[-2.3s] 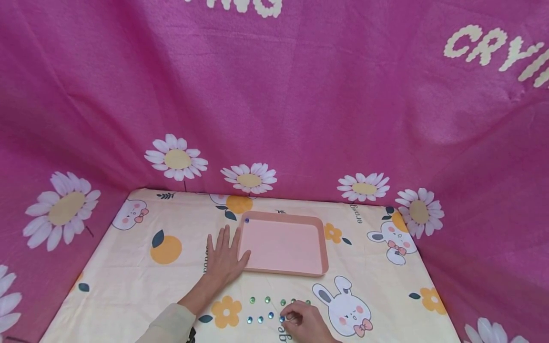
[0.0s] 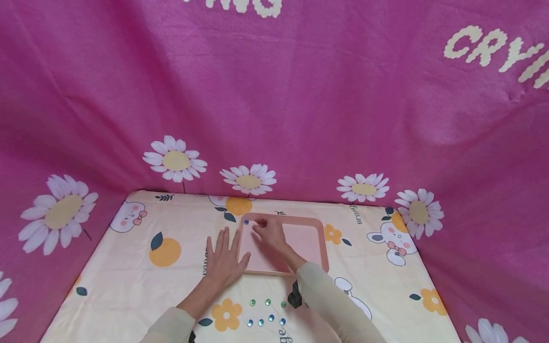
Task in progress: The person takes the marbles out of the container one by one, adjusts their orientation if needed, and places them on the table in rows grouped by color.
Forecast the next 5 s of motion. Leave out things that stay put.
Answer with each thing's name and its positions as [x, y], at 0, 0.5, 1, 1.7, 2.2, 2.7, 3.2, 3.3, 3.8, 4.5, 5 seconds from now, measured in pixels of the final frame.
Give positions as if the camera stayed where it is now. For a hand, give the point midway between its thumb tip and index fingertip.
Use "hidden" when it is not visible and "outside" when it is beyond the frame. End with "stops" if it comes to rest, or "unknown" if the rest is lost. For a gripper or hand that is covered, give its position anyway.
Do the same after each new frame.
blue glass marble: [246, 222] [246, 222] [245, 222] [246, 223] [254, 223] [264, 226] [282, 252] [285, 257] [296, 282] [294, 314] [294, 318]
right hand: [257, 221] [256, 220] [249, 220] [249, 220] [258, 220] [268, 224] [284, 249] [288, 254] [300, 280] [297, 310] [298, 313]

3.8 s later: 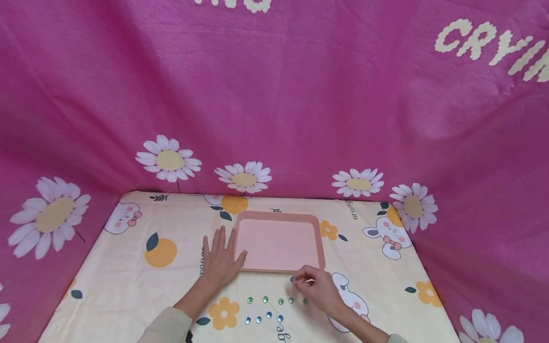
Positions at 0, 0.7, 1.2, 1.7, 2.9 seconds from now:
blue glass marble: [293, 279] [291, 311] stops
right hand: [297, 277] [295, 307] stops

